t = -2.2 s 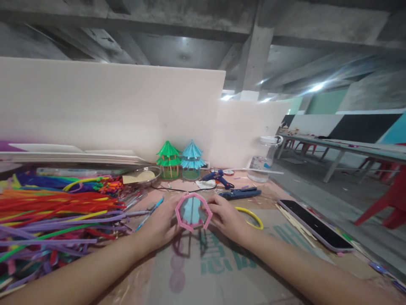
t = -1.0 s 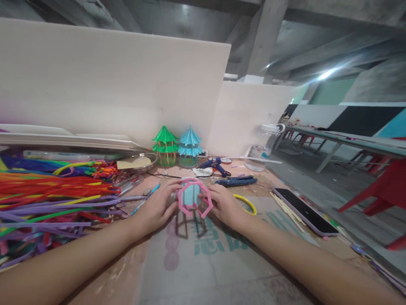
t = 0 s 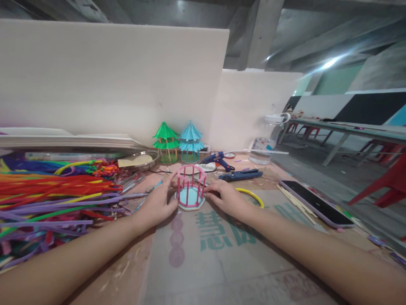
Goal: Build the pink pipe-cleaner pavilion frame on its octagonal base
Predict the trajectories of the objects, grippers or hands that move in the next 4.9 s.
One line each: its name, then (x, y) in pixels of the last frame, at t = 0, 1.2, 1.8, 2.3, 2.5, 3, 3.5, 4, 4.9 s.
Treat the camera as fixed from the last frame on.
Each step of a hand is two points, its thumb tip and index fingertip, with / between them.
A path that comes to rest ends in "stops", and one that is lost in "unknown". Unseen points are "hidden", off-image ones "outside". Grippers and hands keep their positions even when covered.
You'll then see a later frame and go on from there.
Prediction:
short pink pipe cleaner: hidden hidden (197, 159) (196, 166) (196, 167) (196, 168) (190, 168) (190, 177) (189, 178)
left hand: (178, 197)/(181, 173) (170, 157)/(169, 159) (189, 157)/(190, 157) (193, 164)/(190, 170) (191, 165)/(190, 167) (194, 167)/(185, 171) (183, 171)/(186, 173) (185, 178)/(187, 180) (186, 177)/(187, 181)
right hand: (207, 194)/(201, 195) (222, 187)/(222, 190) (205, 160)/(197, 162) (202, 172)/(195, 173) (203, 171)/(197, 173) (202, 171)/(202, 177) (203, 175)/(194, 174) (201, 178)/(190, 178) (201, 180)/(189, 180)

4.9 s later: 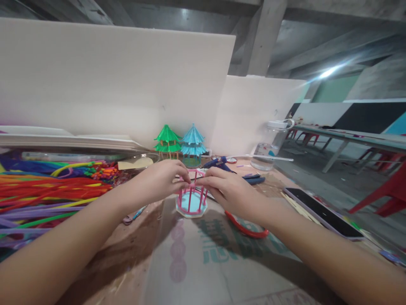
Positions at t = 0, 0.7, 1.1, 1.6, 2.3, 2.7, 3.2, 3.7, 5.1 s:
right hand: (205, 186)/(192, 185) (204, 186)/(190, 186) (204, 185)/(191, 185) (202, 185)/(191, 187) (207, 186)/(202, 190) stops

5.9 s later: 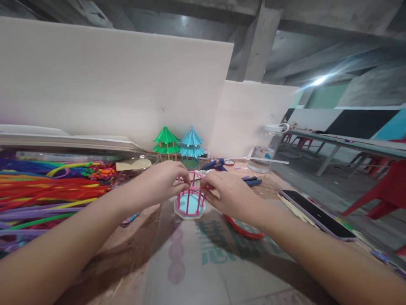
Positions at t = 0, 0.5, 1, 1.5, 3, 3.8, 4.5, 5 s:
short pink pipe cleaner: (195, 189) (196, 179) (202, 175) (197, 182) (198, 186) (196, 188) stops
left hand: (187, 183)/(188, 187) (188, 180)/(194, 181) (196, 175)/(201, 177) (188, 183)/(190, 187) (192, 182)/(191, 187) stops
right hand: (204, 188)/(203, 191) (203, 184)/(204, 189) (208, 178)/(208, 183) (205, 183)/(204, 187) (207, 186)/(207, 188) (205, 190)/(203, 190) stops

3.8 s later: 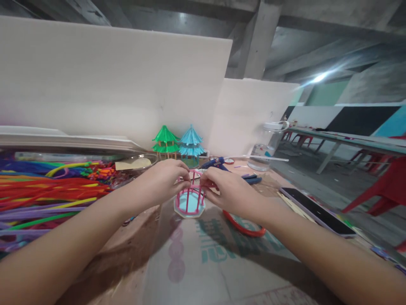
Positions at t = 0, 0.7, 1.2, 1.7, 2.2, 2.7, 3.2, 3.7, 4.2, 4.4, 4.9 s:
short pink pipe cleaner: (195, 187) (194, 187) (194, 187) (195, 188) (194, 187) (194, 187) (195, 185) (202, 173) (205, 173) stops
left hand: (190, 181)/(189, 186) (189, 180)/(188, 186) (190, 181)/(188, 187) (190, 181)/(187, 187) (190, 181)/(187, 187) (189, 181)/(187, 188) (190, 179)/(193, 181) (196, 174)/(207, 174) (203, 176)/(208, 179) (208, 183)/(212, 183) (208, 177)/(205, 185)
right hand: (204, 189)/(202, 189) (204, 189)/(203, 190) (204, 188)/(203, 190) (203, 188)/(203, 190) (203, 188)/(203, 191) (204, 189)/(202, 192) (203, 187)/(204, 190) (207, 177)/(205, 180) (210, 172)/(208, 177) (214, 168)/(212, 175) (212, 171)/(210, 179)

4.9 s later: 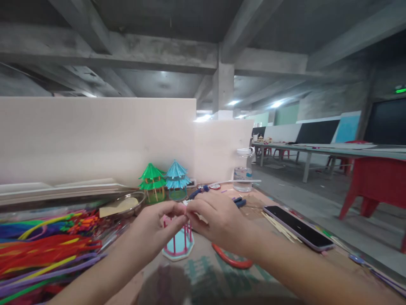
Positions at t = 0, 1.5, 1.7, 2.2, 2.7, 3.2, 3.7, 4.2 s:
scissors with red and yellow handles: (218, 248) (210, 234) (192, 221) (202, 231) (201, 226) (201, 227) (201, 226) (228, 242)
short pink pipe cleaner: (186, 208) (150, 164) (157, 173) (179, 197) (187, 194) (188, 195) (190, 194) (162, 172)
left hand: (188, 215)/(189, 222) (150, 181)/(148, 189) (156, 187)/(153, 196) (171, 203)/(172, 206) (177, 203)/(179, 210) (177, 205)/(178, 210) (179, 204)/(180, 209) (155, 183)/(154, 186)
right hand: (189, 210)/(190, 217) (195, 250)/(196, 230) (177, 241)/(181, 224) (187, 241)/(186, 228) (195, 240)/(183, 228) (197, 241)/(182, 225) (197, 239)/(182, 224) (220, 262)/(208, 239)

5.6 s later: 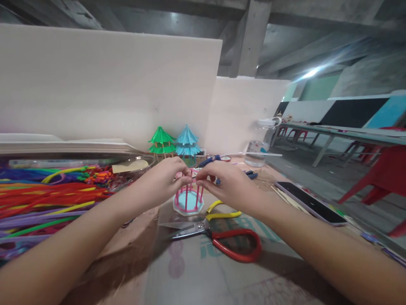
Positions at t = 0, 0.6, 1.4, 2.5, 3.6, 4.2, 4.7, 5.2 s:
short pink pipe cleaner: (193, 180) (191, 181) (191, 183) (194, 185) (210, 167) (211, 206) (207, 203) (196, 150)
left hand: (193, 177)/(188, 183) (185, 180)/(187, 183) (187, 179)/(186, 184) (189, 182)/(185, 185) (188, 160)/(189, 163) (202, 179)/(204, 186) (207, 179)/(206, 185) (180, 147)/(178, 152)
right hand: (198, 180)/(194, 182) (194, 181)/(196, 184) (193, 183)/(195, 187) (203, 190)/(204, 199) (212, 176)/(210, 187) (207, 178)/(200, 182) (209, 175)/(203, 180) (238, 236)/(215, 217)

